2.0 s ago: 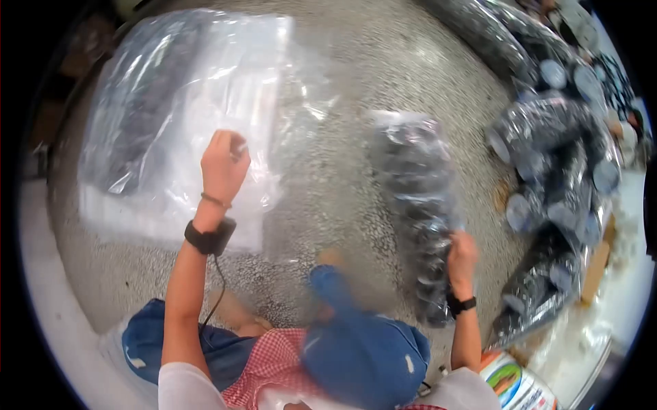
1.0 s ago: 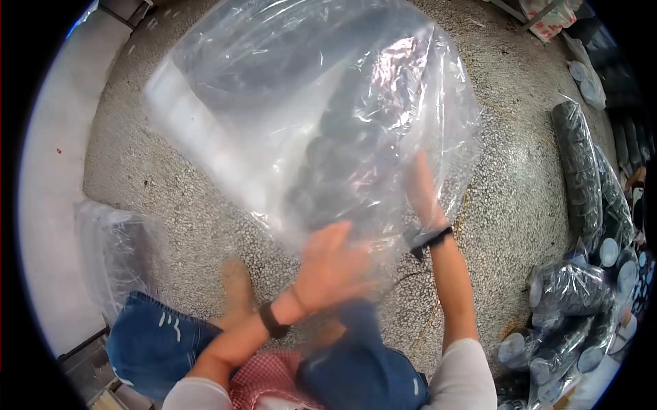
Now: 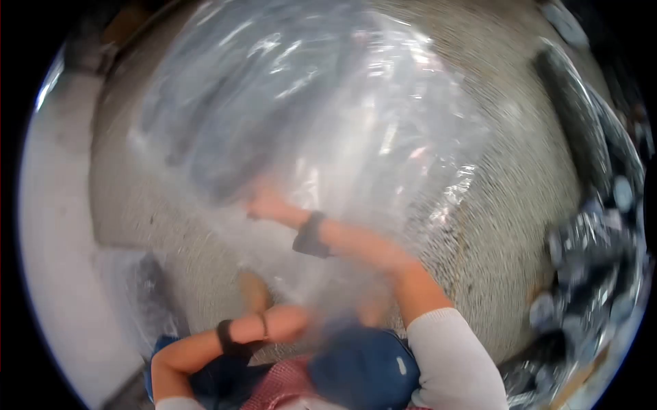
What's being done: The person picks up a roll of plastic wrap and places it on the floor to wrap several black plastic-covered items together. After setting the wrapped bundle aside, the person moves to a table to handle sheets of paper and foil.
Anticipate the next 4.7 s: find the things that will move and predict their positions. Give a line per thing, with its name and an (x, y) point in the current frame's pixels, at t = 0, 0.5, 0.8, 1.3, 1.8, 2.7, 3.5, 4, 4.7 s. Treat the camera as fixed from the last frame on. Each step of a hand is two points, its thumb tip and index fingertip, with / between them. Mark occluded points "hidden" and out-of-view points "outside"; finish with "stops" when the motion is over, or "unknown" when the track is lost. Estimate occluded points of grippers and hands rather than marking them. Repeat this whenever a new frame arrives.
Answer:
large clear plastic bag: (308, 138) (306, 130) (323, 113) (290, 108) (298, 139) (294, 150) (254, 128) (162, 171) (123, 309)
wrapped sleeve of black spools: (269, 118) (244, 125) (244, 125) (244, 125) (244, 125) (244, 125) (244, 125) hidden hidden
wrapped sleeve of black spools: (585, 241) (595, 240) (594, 245) (464, 246) (407, 214) (316, 159) (289, 164) hidden hidden
left hand: (294, 333)/(298, 331) (274, 136)/(294, 123) (315, 135)/(320, 107) (318, 196)/(340, 182) (309, 248)/(358, 220) (323, 287)/(322, 287) (206, 275)/(189, 256) (102, 275)/(104, 272) (159, 364)/(161, 364)
right hand: (240, 206)/(248, 187) (559, 237)/(574, 232) (552, 258)/(562, 257) (475, 272)/(474, 255) (448, 163)/(443, 167) (310, 225)/(290, 213) (410, 142)/(408, 118) (332, 183)/(333, 185) (114, 256)/(115, 253)

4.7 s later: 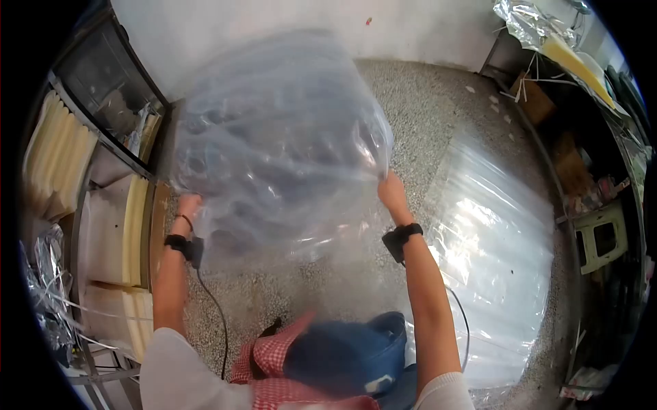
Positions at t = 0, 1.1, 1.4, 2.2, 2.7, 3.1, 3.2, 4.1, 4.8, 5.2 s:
large clear plastic bag: (282, 154) (358, 341) stops
stack of clear plastic bags: (488, 261) (488, 261) (488, 261) (482, 345) (462, 385) (449, 379) stops
left hand: (197, 199)/(197, 201) (457, 322)/(471, 314) (464, 357)/(477, 345) (448, 409)/(458, 393) outside outside outside outside outside (474, 376)/(474, 378)
right hand: (382, 179)/(382, 177) outside outside (466, 386)/(460, 384) outside outside outside outside outside outside

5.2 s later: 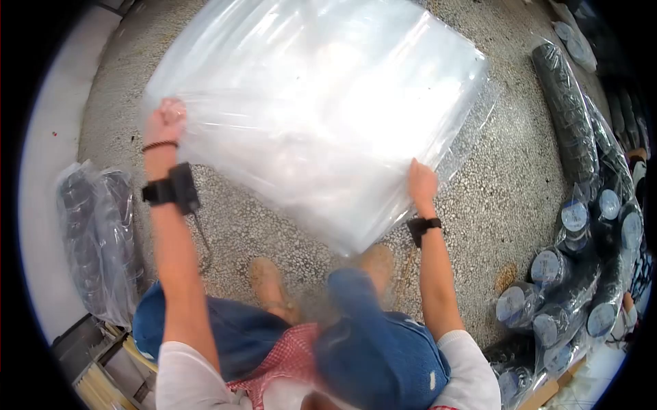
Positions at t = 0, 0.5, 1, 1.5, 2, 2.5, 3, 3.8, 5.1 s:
large clear plastic bag: (313, 113) (298, 125) (296, 130) (301, 123) outside outside (417, 70) (438, 97) (349, 82)
wrapped sleeve of black spools: (567, 302) (567, 302) (567, 302) (567, 302) (567, 302) (567, 302) (567, 302) (572, 301) (431, 210)
left hand: (182, 99)/(182, 100) (139, 222)/(141, 198) (93, 199)/(87, 183) (155, 145)/(141, 143) (64, 73)/(70, 59) (183, 160)/(218, 115) (281, 87)/(336, 37) (333, 95)/(375, 67) (330, 92)/(359, 75)
right hand: (411, 162)/(412, 169) (340, 68)/(330, 63) (377, 156)/(380, 156) (395, 88)/(413, 78) unknown

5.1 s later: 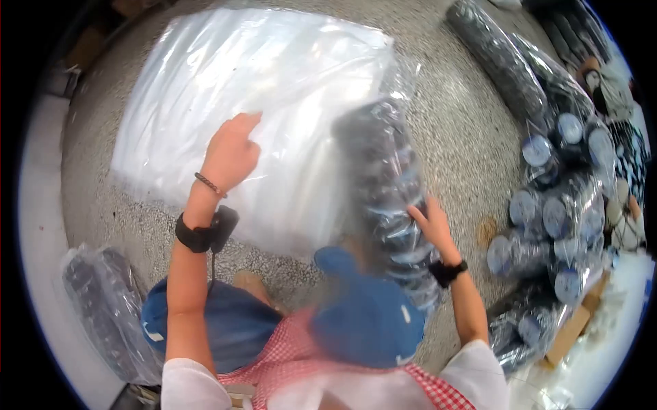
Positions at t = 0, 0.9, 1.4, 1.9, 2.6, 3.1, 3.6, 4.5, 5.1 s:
large clear plastic bag: (257, 123) (226, 132) (237, 118) (267, 107) (210, 204) (272, 232) (275, 172) (279, 121) (338, 127)
wrapped sleeve of black spools: (388, 195) (269, 172) (251, 102) (261, 81) (218, 115) (238, 165) (242, 133) (191, 67) (200, 57)
left hand: (244, 138)/(261, 115) (290, 228)/(290, 212) (264, 250)/(260, 244) (254, 206)/(241, 192) (284, 407)/(290, 397) (288, 161)/(288, 123) (434, 199)/(426, 198) (163, 181)/(160, 170) (332, 231)/(323, 178)
right hand: (414, 205)/(423, 190) (268, 123)/(270, 136) (279, 52)/(282, 57) (316, 127)/(312, 134) (135, 188)/(133, 173) (314, 159)/(307, 143) (314, 108)/(318, 99) (228, 69)/(218, 67) (518, 244)/(522, 241)

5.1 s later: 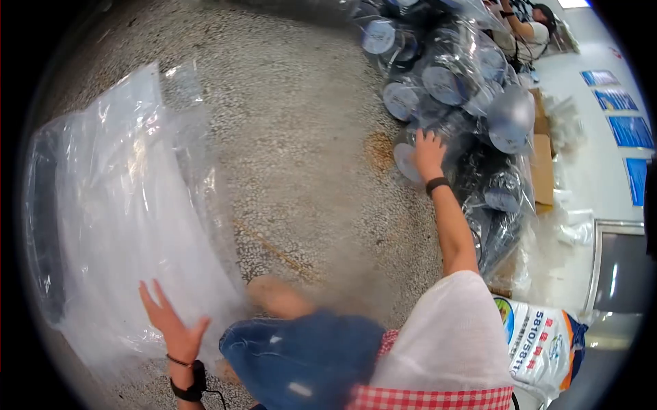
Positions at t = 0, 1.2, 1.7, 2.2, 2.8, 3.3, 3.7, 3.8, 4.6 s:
large clear plastic bag: (128, 225) (109, 291) (93, 287) (112, 238) (116, 269) (109, 242) (121, 246) (119, 250) (110, 269)
wrapped sleeve of black spools: (431, 154) (332, 226) (125, 245) (79, 255) (98, 255) (68, 272) stops
wrapped sleeve of black spools: hidden (193, 37) (193, 37) (193, 37) (193, 37) (193, 37) (193, 37) (199, 42) (264, 147)
left hand: (205, 313)/(155, 280) (130, 294)/(104, 253) (203, 323)/(179, 295) (152, 312)/(137, 321) (222, 378)/(208, 370) (174, 353)/(175, 357) (94, 315)/(79, 304) (88, 309)/(74, 301) (169, 272)/(171, 251)
right hand: (420, 142)/(422, 136) (381, 252)/(385, 260) (116, 197)/(121, 189) (123, 285)/(120, 276) (136, 311)/(134, 311) (112, 273)/(104, 271) (239, 41)/(251, 33) (253, 32)/(267, 26) (319, 135)/(326, 137)

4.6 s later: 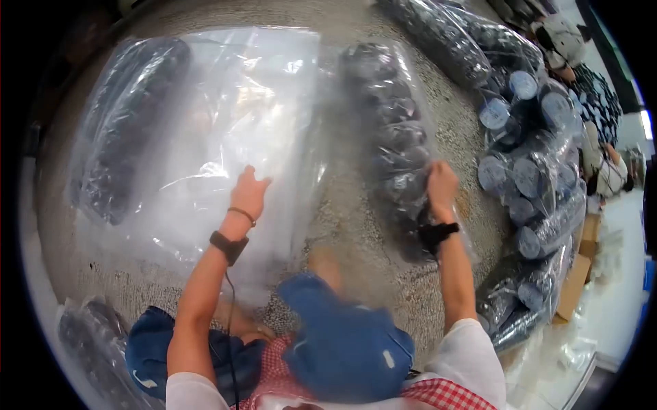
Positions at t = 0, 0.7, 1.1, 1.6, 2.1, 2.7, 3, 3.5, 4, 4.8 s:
large clear plastic bag: (200, 154) (181, 148) (181, 157) (179, 164) (218, 140) (225, 142) (210, 145) (192, 149) (166, 162) (194, 170)
wrapped sleeve of black spools: (392, 149) (283, 166) (224, 153) (165, 150) (145, 145) stops
wrapped sleeve of black spools: (536, 166) (536, 166) (536, 166) (536, 166) (536, 166) (538, 155) (503, 173) (338, 197) (328, 186) (250, 148)
left hand: (253, 193)/(268, 178) (263, 188)/(297, 139) (240, 251)/(210, 238) (251, 280)/(245, 275) (177, 200)/(169, 174) (205, 206)/(199, 159) (231, 230)/(249, 186) (200, 176)/(209, 154) (180, 149)/(185, 85) (248, 268)/(245, 270)
right hand: (435, 162)/(438, 167) (324, 129)/(325, 141) (276, 170)/(273, 171) (148, 206)/(155, 209) (271, 220)/(270, 214) (535, 186)/(538, 185) (470, 241)/(469, 233) (361, 241)/(379, 206) (368, 229)/(384, 233) (304, 208)/(295, 221)

